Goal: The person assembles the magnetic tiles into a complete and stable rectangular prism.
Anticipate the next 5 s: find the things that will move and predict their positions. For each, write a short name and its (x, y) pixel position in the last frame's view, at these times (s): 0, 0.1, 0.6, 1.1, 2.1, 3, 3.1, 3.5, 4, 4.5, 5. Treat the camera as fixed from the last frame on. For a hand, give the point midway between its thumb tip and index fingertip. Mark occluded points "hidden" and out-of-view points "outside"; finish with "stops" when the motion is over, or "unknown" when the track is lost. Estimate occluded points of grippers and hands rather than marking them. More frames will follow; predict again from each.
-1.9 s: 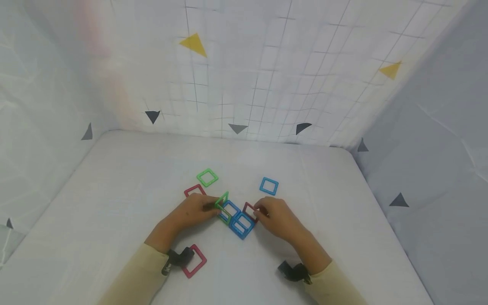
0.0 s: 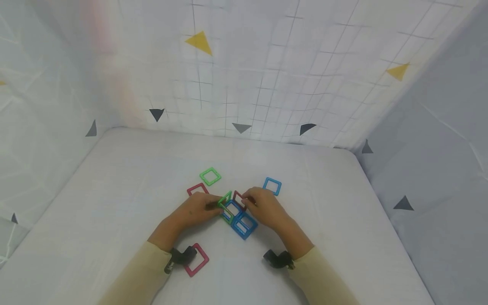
right hand: (246, 200) (246, 200) (244, 200) (244, 200) (261, 192) (276, 185) (278, 184) (278, 183) (282, 180) stops

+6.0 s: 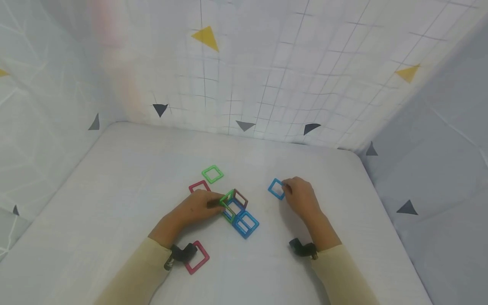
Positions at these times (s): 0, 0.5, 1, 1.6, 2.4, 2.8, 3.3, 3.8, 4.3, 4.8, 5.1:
blue square magnetic tile: (278, 189) (280, 191) (277, 197) (275, 203) (273, 207) (271, 210) (269, 214) (264, 216) (261, 216) (259, 216) (258, 214)
right hand: (288, 185) (290, 188) (288, 195) (286, 201) (283, 207) (282, 210) (279, 214) (274, 216) (270, 217) (267, 216) (265, 215)

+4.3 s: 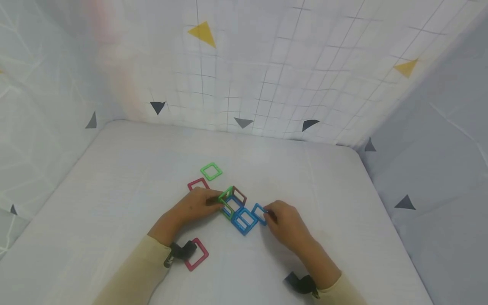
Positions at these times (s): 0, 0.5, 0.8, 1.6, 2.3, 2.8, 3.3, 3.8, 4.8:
red square magnetic tile: (239, 196) (239, 196) (239, 196) (239, 196) (239, 196) (239, 196) (239, 196) (241, 197) (254, 198)
left hand: (230, 202) (230, 202) (230, 202) (229, 202) (230, 202) (230, 202) (229, 203) (252, 221) (246, 226)
right hand: (269, 214) (266, 213) (264, 212) (261, 209) (260, 209) (259, 209) (254, 192) (240, 191) (258, 194)

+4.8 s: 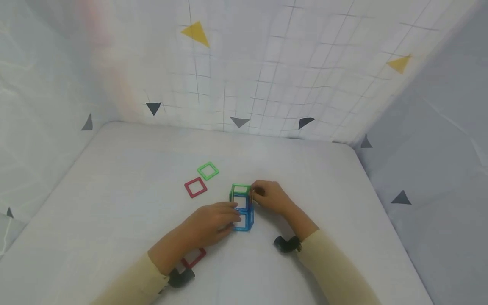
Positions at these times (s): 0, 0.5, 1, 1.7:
blue square magnetic tile: (252, 216) (240, 208) (228, 201) (231, 196)
left hand: (243, 224) (239, 218) (227, 204) (222, 198)
right hand: (255, 193) (255, 196) (264, 209) (262, 220)

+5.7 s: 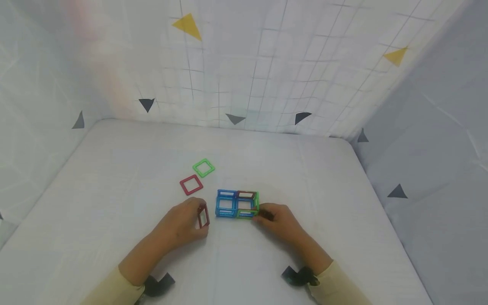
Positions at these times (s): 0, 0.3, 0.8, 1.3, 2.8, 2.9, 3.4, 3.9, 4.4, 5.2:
red square magnetic tile: (203, 215) (204, 213) (205, 212) (207, 209) (212, 201) stops
left hand: (213, 219) (213, 217) (214, 216) (215, 212) (219, 202) (220, 202) (222, 202) (222, 202) (221, 201) (206, 188)

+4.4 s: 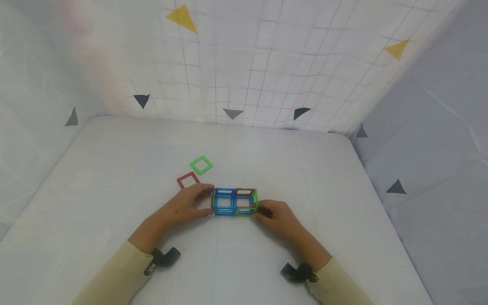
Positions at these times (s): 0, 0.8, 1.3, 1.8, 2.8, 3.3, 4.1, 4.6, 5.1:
red square magnetic tile: (188, 181) (188, 181) (189, 182) (189, 182) (190, 182) (193, 182) (201, 183) (205, 187) (210, 190)
left hand: (219, 200) (204, 186) (199, 183) (194, 183) (195, 184) (199, 184) (207, 184) (212, 188) (216, 193)

